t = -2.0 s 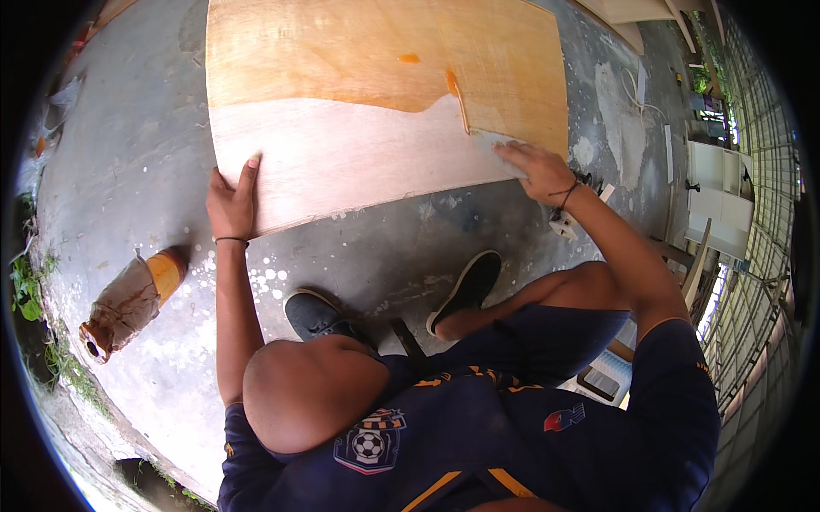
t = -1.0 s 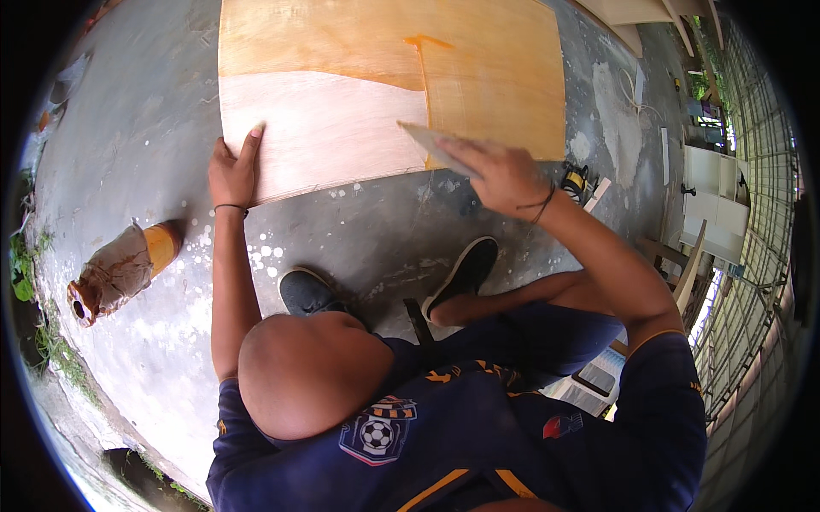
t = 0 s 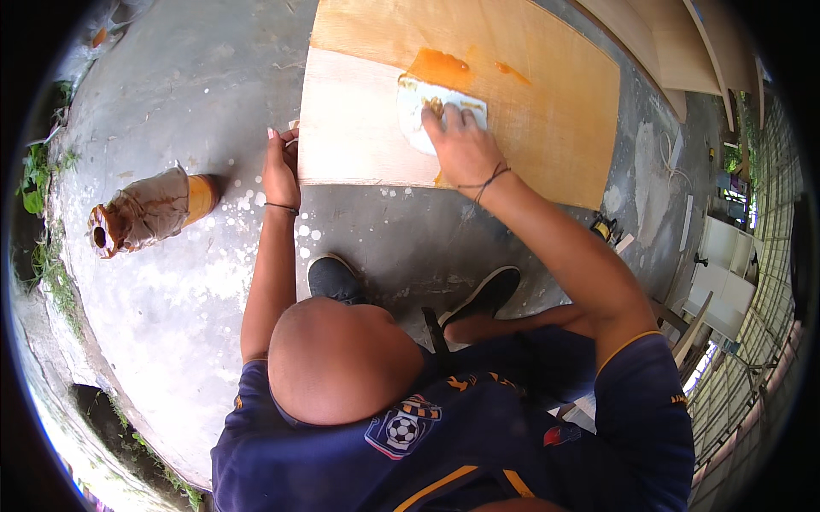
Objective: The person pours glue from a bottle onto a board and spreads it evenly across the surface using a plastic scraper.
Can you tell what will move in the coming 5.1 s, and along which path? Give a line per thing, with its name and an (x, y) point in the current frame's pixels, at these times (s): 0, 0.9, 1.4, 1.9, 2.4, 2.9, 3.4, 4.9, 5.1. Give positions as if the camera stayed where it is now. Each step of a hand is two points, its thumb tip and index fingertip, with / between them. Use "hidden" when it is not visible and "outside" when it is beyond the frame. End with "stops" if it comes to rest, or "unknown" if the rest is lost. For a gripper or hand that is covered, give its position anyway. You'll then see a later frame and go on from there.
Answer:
white plastic scraper: (436, 113) (414, 75) (374, 231) (444, 118) (523, 40) (526, 96) (364, 39) (384, 134) (404, 90)
plywood board: (461, 100) (438, 94) (428, 99) (431, 86) (433, 74) (436, 67) (425, 70) (431, 90) (443, 88)
left hand: (270, 131)/(305, 129) (289, 139)/(312, 138) (292, 141)/(314, 139) (296, 148)/(314, 151) (300, 148)/(317, 148) (306, 151)/(323, 145) (305, 148)/(324, 146) (300, 181)/(301, 161) (304, 176)/(307, 159)
right hand: (452, 135)/(428, 111) (449, 101)/(414, 68) (415, 237)/(380, 216) (474, 148)/(460, 116) (518, 34)/(516, 35) (559, 118)/(529, 88) (365, 72)/(374, 68) (426, 161)/(395, 126) (438, 114)/(411, 86)

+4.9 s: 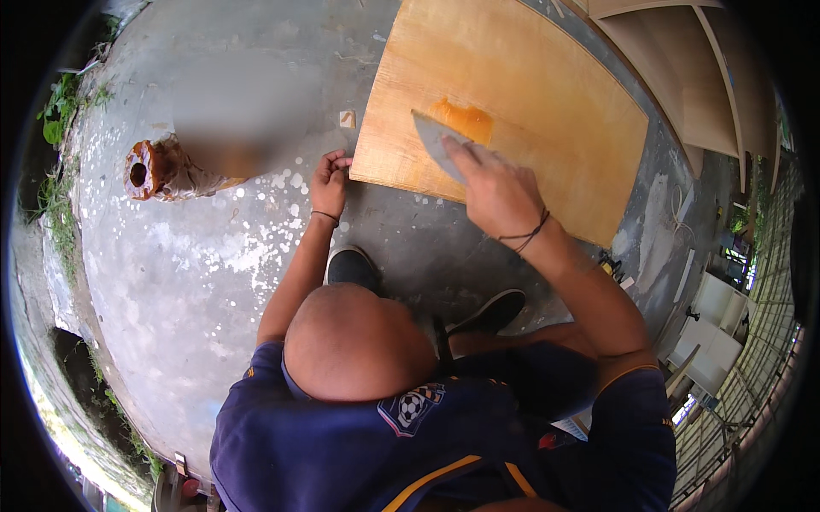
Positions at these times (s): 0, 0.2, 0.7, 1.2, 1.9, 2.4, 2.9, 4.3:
white plastic scraper: (442, 143) (464, 108) (516, 137) (505, 128) (508, 186) (466, 178) (347, 28) (394, 79)
wrapped glue bottle: (182, 170) (182, 170) (182, 170) (182, 170) (182, 170) (182, 170) (196, 137) (285, 72)
plywood board: (502, 115) (512, 116) (541, 129) (558, 139) (556, 146) (522, 119) stops
left hand: (339, 170)/(343, 152) (343, 166)/(349, 151) (346, 163)/(353, 151) (346, 158)/(349, 154) (344, 157)/(344, 155) (314, 177)/(311, 169) (235, 127)/(165, 139) (320, 98)/(237, 79)
right hand: (475, 176)/(454, 138) (490, 136)/(471, 105) (516, 166)/(509, 137) (518, 158)/(508, 129) (514, 221)/(512, 184) (498, 214)/(478, 173) (390, 93)/(363, 48) (462, 107)/(405, 65)

